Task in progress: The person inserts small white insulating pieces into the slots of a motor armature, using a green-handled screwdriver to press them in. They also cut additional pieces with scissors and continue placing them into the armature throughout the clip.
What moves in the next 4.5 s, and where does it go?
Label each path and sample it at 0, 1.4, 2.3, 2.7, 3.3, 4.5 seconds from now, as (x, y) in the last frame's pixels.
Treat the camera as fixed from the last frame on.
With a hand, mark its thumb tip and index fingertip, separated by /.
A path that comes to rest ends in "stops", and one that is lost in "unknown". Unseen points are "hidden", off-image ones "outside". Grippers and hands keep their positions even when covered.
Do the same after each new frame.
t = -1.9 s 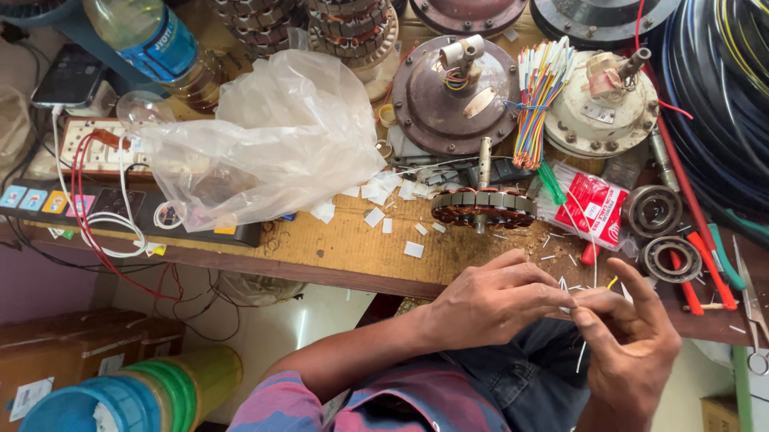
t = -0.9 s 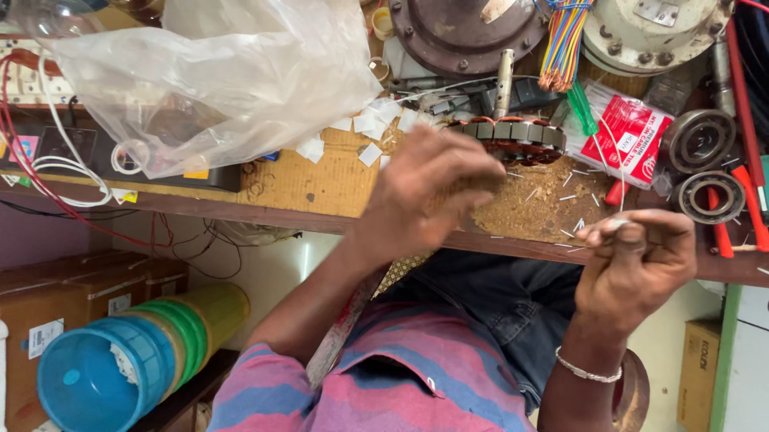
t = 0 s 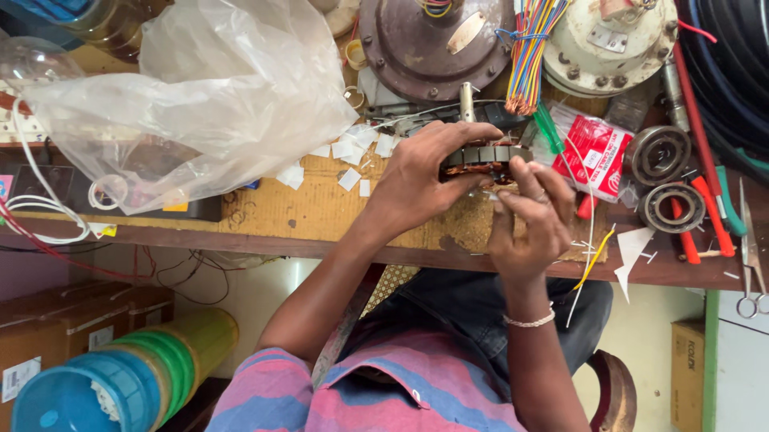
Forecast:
copper-wound motor armature with shaft: (483, 160) (470, 145) (454, 150) (457, 148) (474, 138) (448, 146)
small white insulating piece: (494, 197) (496, 194) (494, 161) (497, 158) (500, 161) (496, 164)
left hand: (489, 181)/(495, 130) (490, 174)/(512, 129) (484, 174)/(502, 128) (485, 165)/(494, 129) stops
right hand: (494, 184)/(504, 188) (503, 183)/(519, 183) (506, 162)/(513, 159) (505, 156)/(517, 154) (514, 166)/(518, 159) (513, 181)/(502, 162)

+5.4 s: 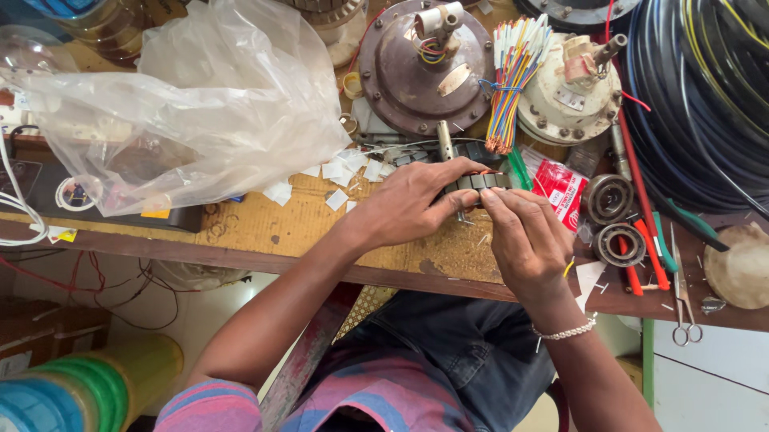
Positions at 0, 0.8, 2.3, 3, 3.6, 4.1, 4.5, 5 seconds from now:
copper-wound motor armature with shaft: (469, 186) (472, 207) (469, 228) (474, 228) (475, 223) (481, 193) (483, 193) (475, 200)
green-handled screwdriver: (520, 172) (520, 172) (520, 172) (520, 172) (520, 172) (520, 172) (520, 172) (632, 226)
left hand: (475, 199)/(486, 169) (470, 226)/(484, 192) (478, 256)/(463, 224) (486, 263)/(473, 225) (482, 255)/(471, 225) (469, 206)/(463, 176) (488, 215)/(474, 180) (486, 222)/(479, 177)
right hand: (499, 201)/(490, 188) (483, 221)/(501, 193) (474, 249)/(488, 227) (481, 252)/(491, 221) (482, 247)/(491, 218) (577, 247)/(577, 227) (534, 189)/(550, 169) (609, 216)/(623, 205)

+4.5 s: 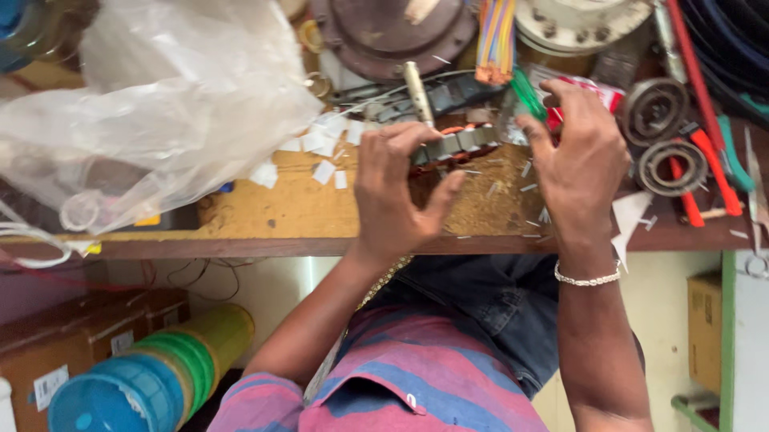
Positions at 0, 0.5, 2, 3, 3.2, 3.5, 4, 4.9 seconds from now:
copper-wound motor armature with shaft: (447, 148) (439, 158) (444, 171) (437, 172) (445, 182) (448, 190) (449, 194) (448, 186)
green-handled screwdriver: (531, 101) (650, 150) (521, 209) (549, 185) (539, 236) (587, 229) (557, 227) (543, 196)
left hand: (460, 172)/(431, 136) (460, 181)/(436, 130) (465, 189)/(456, 144) (453, 190)/(442, 148) (456, 204)/(448, 163) (453, 225)/(457, 181) (457, 232)/(470, 184) (457, 218)/(478, 175)
right hand: (533, 119)/(551, 90) (621, 145)/(645, 124) (495, 182)/(522, 176) (526, 191)/(542, 164) (513, 224)/(534, 197) (583, 239)/(581, 206) (531, 218)/(553, 192) (503, 184)/(529, 160)

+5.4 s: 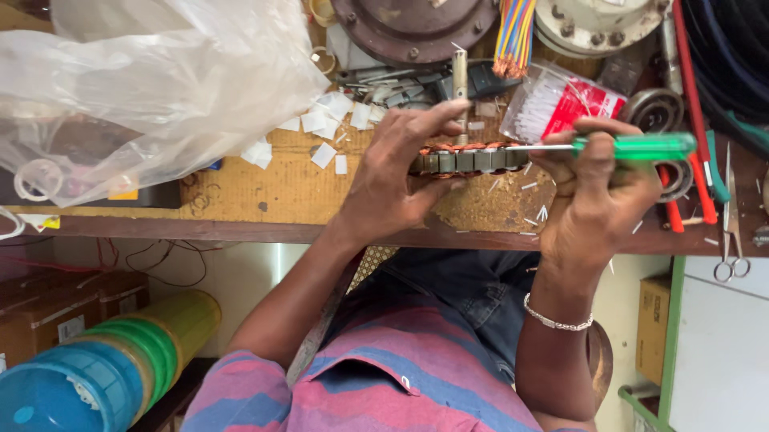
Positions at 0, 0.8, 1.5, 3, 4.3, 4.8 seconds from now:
copper-wound motor armature with shaft: (469, 160) (464, 135) (463, 133) (459, 141) (465, 138) (463, 134)
green-handled screwdriver: (613, 148) (605, 110) (590, 118) (574, 169) (583, 183) (604, 166)
left hand: (465, 185)/(463, 107) (485, 160)/(491, 97) (478, 159)/(487, 93) (474, 163)/(485, 95) (477, 162)/(495, 108) (477, 155)/(490, 106)
right hand: (605, 142)/(583, 137) (591, 117)/(573, 108) (557, 110)/(558, 105) (534, 166)/(546, 141) (537, 148)/(549, 145) (573, 144)/(572, 138)

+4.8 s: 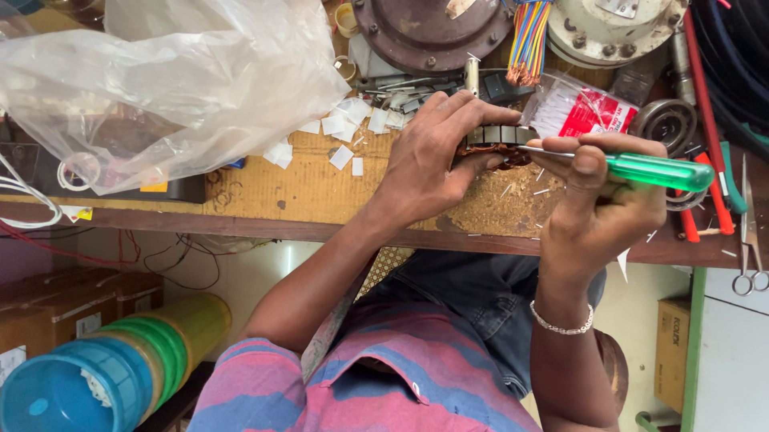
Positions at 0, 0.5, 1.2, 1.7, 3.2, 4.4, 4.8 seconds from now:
green-handled screwdriver: (622, 167) (622, 174) (613, 125) (575, 131) stops
steel scissors: (749, 232) (749, 232) (749, 232) hidden hidden (735, 253) (721, 289)
small white insulating piece: (357, 167) (357, 167) (357, 167) (357, 167) (357, 167) (350, 230) (438, 312)
left hand: (496, 161)/(511, 114) (499, 166)/(517, 114) (490, 170)/(510, 94) (494, 166)/(521, 108) (333, 157)/(331, 147) (325, 222)/(323, 217) (403, 298)/(415, 293)
right hand: (593, 147)/(591, 145) (593, 162)/(591, 150) (612, 140)/(633, 139) (529, 173)/(514, 151) (656, 300)/(636, 279) (725, 305)/(753, 293) (663, 304)/(702, 290)

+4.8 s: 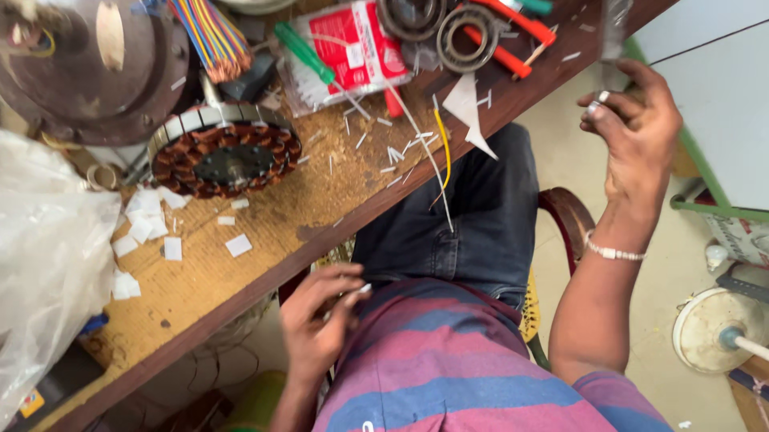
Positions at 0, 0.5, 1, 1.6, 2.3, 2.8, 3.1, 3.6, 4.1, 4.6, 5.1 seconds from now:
copper-wound motor armature with shaft: (226, 150) (226, 150) (226, 150) (226, 150) (226, 150) (226, 150) (226, 150) (226, 150) (211, 118) (203, 126) (212, 132)
steel scissors: (610, 54) (528, 225) (532, 218) (606, 188) outside outside stops
small white insulating piece: (365, 288) (567, 173) (570, 167) (540, 168) (372, 203) (362, 209) (364, 218) (366, 131) (186, 140) (177, 146) (214, 116)
left hand: (352, 290)/(356, 279) (533, 178)/(535, 173) (539, 172)/(541, 167) (517, 174)/(524, 169) (402, 197)/(398, 176) (388, 200)/(377, 188) (389, 200)/(391, 183) (258, 127)/(187, 74) (277, 125)/(226, 75) (273, 126)/(226, 79) (274, 126)/(232, 82)
right hand: (586, 106)/(611, 64) (492, 293)/(484, 239) (500, 269)/(492, 243) (554, 238)/(551, 214) (491, 13)/outside (401, 180)/(405, 157) (402, 199)/(400, 181) (399, 102)/(407, 93) (270, 114)/(285, 102) (258, 121)/(283, 104) (279, 90)/(289, 81)

